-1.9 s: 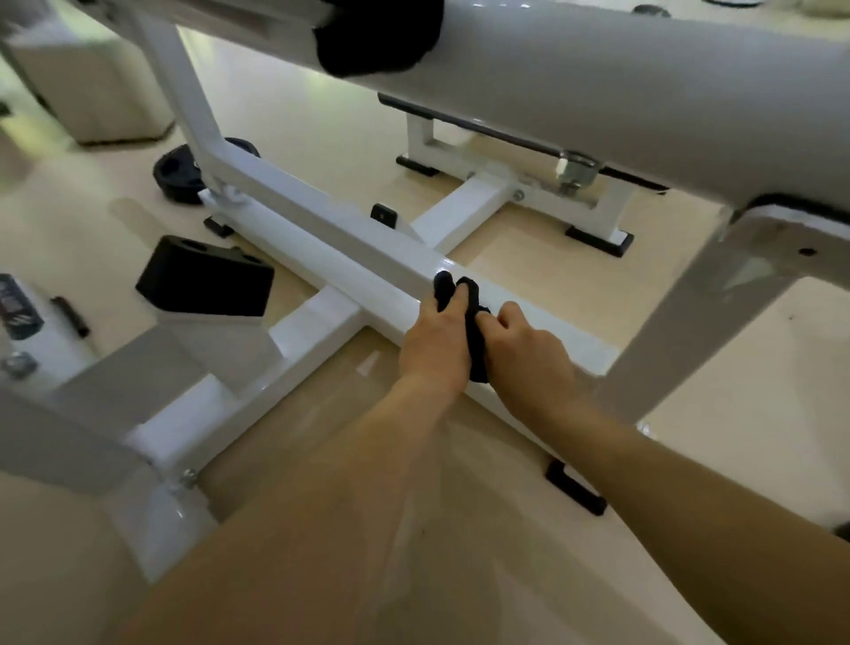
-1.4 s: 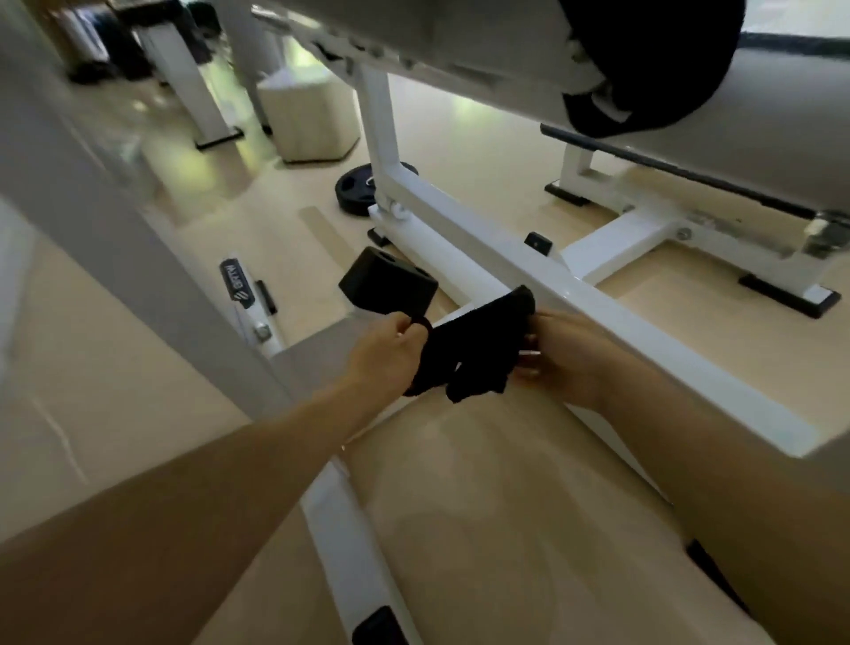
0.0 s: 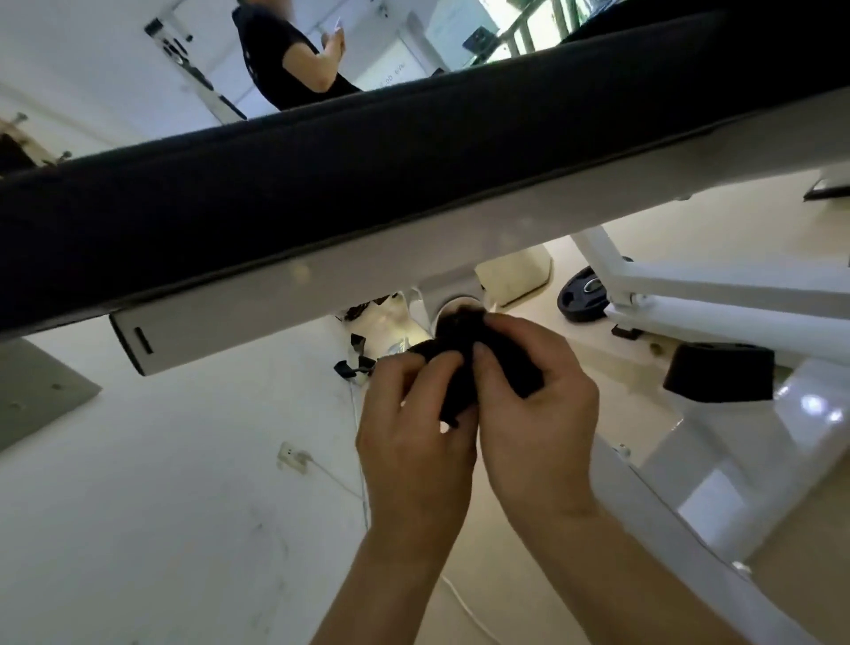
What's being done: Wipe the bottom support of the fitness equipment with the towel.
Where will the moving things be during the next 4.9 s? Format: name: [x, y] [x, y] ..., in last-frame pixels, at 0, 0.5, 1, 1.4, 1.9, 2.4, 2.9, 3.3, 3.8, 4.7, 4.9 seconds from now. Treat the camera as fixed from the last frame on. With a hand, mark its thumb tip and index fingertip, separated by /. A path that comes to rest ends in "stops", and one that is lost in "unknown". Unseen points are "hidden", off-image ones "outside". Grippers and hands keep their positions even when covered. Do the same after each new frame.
black towel: [471, 356] [494, 237] [538, 397] [529, 380] [582, 404] [724, 559] [617, 467] [456, 375] [597, 407] [765, 546] [760, 403]
left hand: [459, 387]/[450, 356] [493, 277]/[489, 262] [541, 421]/[534, 404] [539, 429]/[514, 412] [545, 442]/[549, 419] outside/[679, 608] [591, 469]/[592, 461] [445, 384]/[453, 372] [567, 424]/[582, 396] [722, 501]/[722, 486] [723, 416]/[709, 397]
right hand: [476, 346]/[480, 315] [534, 316]/[520, 270] [575, 436]/[558, 395] [565, 423]/[556, 380] [596, 424]/[584, 421] [727, 588]/[704, 563] [613, 449]/[615, 435] [466, 377]/[457, 346] [605, 417]/[591, 407] [767, 518]/[749, 503] [787, 394]/[777, 365]

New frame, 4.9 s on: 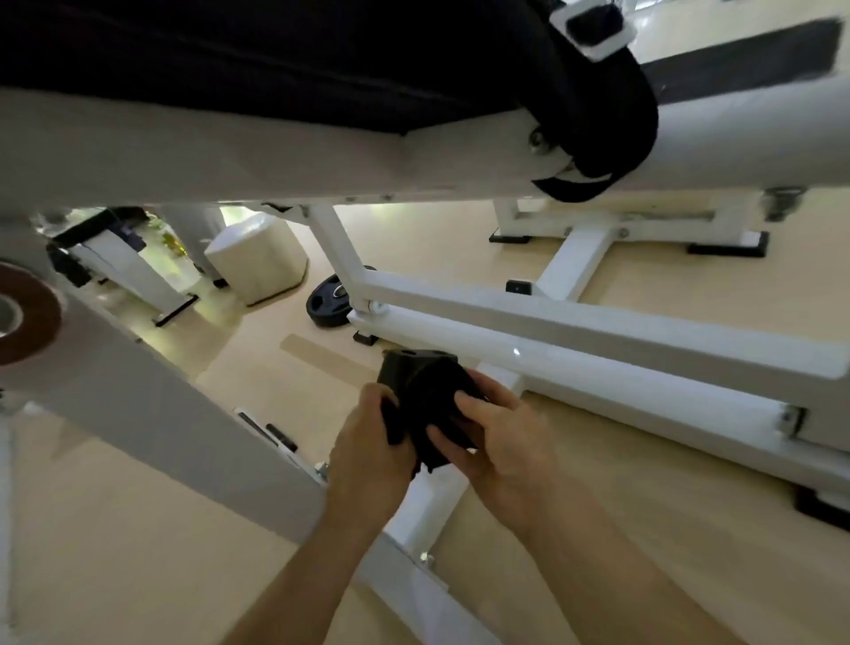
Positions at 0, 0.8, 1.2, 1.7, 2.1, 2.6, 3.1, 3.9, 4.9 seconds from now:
black towel: [436, 410] [444, 203] [486, 196] [467, 193] [454, 165] [440, 202] [468, 185] [433, 183] [599, 235]
left hand: [410, 424]/[399, 407] [462, 207]/[450, 178] [481, 201]/[481, 160] [455, 177]/[473, 209] [472, 140]/[482, 178] [468, 239]/[440, 214] [470, 180]/[470, 166] [424, 187]/[426, 188] [581, 242]/[587, 229]
right hand: [453, 400]/[449, 374] [470, 241]/[455, 201] [508, 242]/[488, 222] [460, 250]/[456, 192] [488, 242]/[491, 177] [450, 269]/[446, 185] [457, 258]/[488, 148] [441, 286]/[444, 179] [584, 246]/[555, 253]

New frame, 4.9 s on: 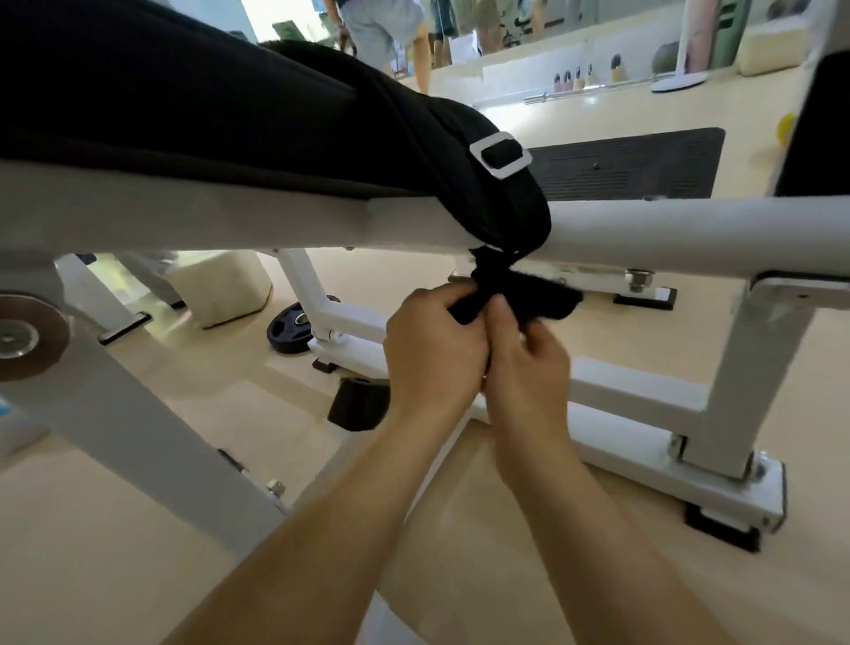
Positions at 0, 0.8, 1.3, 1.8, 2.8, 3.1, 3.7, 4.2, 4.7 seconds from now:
black towel: [507, 289] [531, 200] [685, 213] outside [813, 198] [793, 211] outside [815, 343] [738, 411]
left hand: [495, 293]/[500, 283] [520, 262]/[518, 235] [644, 263]/[634, 194] [823, 287]/[786, 191] [832, 191]/[747, 173] [804, 238]/[718, 185] [847, 174]/[760, 182] [801, 366]/[793, 337] [736, 443]/[716, 421]
right hand: [495, 297]/[475, 301] [573, 225]/[561, 221] [737, 187]/[771, 208] outside outside outside outside outside [746, 414]/[757, 409]

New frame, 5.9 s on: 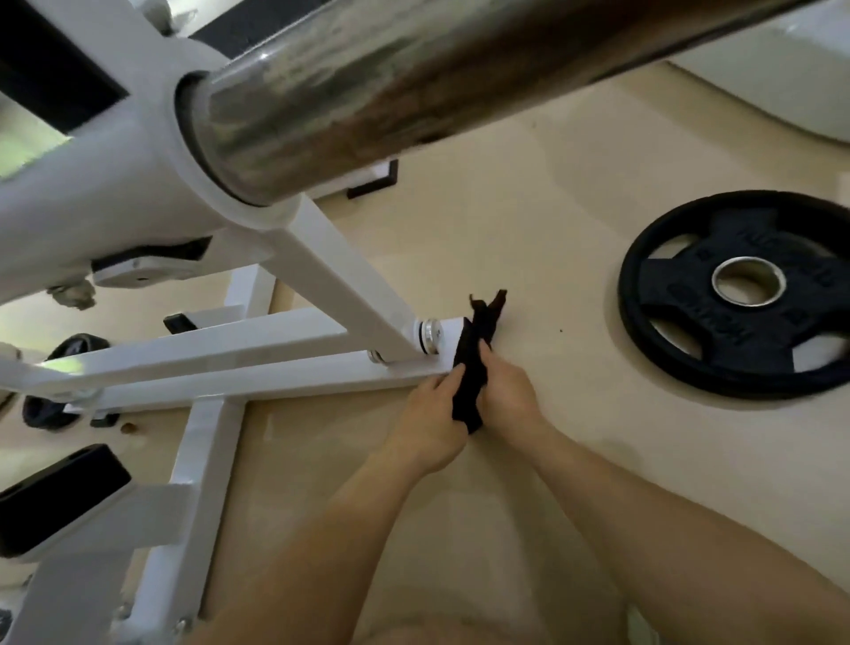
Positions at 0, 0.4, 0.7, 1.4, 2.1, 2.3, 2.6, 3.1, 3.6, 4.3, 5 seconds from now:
black towel: [474, 356] [478, 330] [470, 377] [452, 350] [375, 274] [386, 284] [365, 362] [22, 59] hidden hidden outside
left hand: [458, 417]/[463, 359] [435, 406]/[428, 357] [450, 436]/[453, 404] [423, 392]/[433, 370] [307, 307]/[325, 318] [334, 303]/[341, 312] [324, 298]/[345, 318] [24, 159]/[31, 129] unknown
right hand: [469, 355]/[465, 342] [460, 348]/[468, 320] [466, 371]/[472, 357] [437, 351]/[437, 360] [334, 293]/[352, 253] [373, 313]/[379, 277] [343, 332]/[330, 357] [35, 42]/[92, 82] outside unknown

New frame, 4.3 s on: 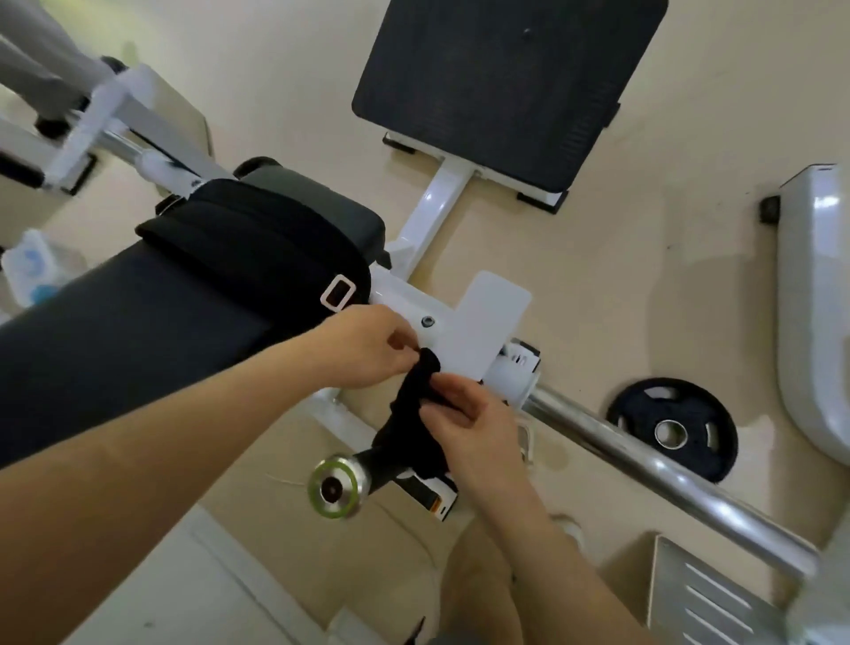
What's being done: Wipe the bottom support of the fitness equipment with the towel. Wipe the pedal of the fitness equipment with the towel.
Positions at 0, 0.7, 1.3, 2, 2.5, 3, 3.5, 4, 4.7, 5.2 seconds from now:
black towel: [414, 415] [497, 301] [529, 282] [502, 360] [497, 379] [506, 344] [510, 385] [516, 414] outside outside
left hand: [417, 354]/[415, 356] [490, 296]/[473, 297] [508, 293]/[517, 283] [495, 374]/[534, 369] [551, 382]/[538, 385] [564, 383]/[538, 385] [557, 374]/[539, 373] [528, 400]/[543, 380] outside outside
right hand: [423, 406]/[425, 373] [501, 311]/[526, 299] [528, 299]/[517, 292] [565, 407]/[564, 382] [575, 389]/[574, 363] [586, 393]/[585, 370] [500, 385]/[509, 375] [521, 414]/[514, 412] outside outside

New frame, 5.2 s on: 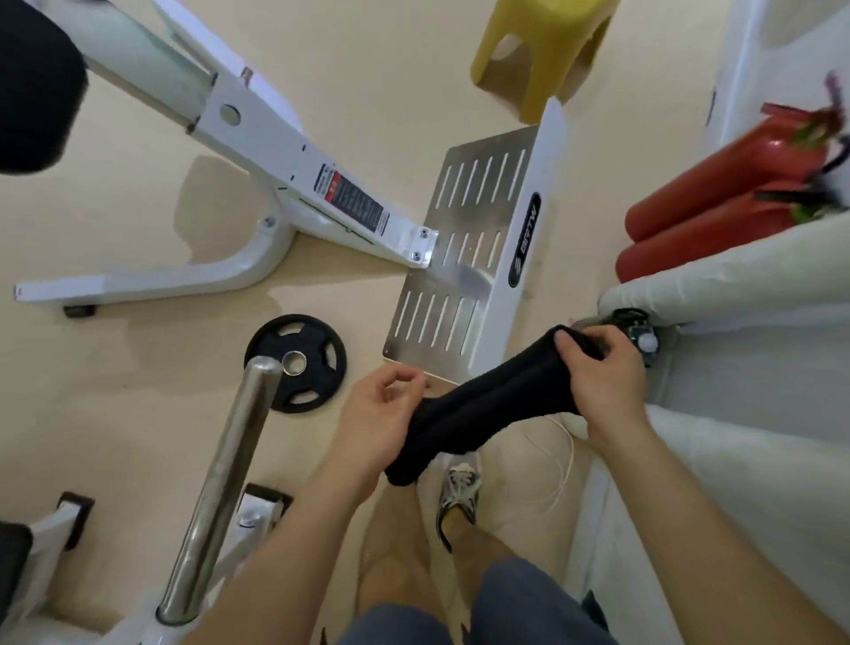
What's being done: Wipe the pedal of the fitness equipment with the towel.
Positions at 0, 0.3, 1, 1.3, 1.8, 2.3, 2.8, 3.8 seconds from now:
black towel: [491, 402] [539, 369] [543, 222] [560, 191] [537, 201] [527, 193] [525, 196] [507, 270]
left hand: [427, 376]/[435, 384] [492, 372]/[501, 367] [541, 222]/[523, 228] [565, 189]/[547, 198] [563, 173]/[561, 166] [567, 161]/[562, 158] [562, 164]/[564, 148] [558, 194]/[548, 178]
right hand: [561, 327]/[568, 334] [599, 340]/[595, 334] [499, 232]/[547, 219] [523, 203]/[548, 190] [558, 164]/[553, 152] [544, 159]/[541, 149] [538, 159]/[541, 147] [478, 275]/[481, 251]

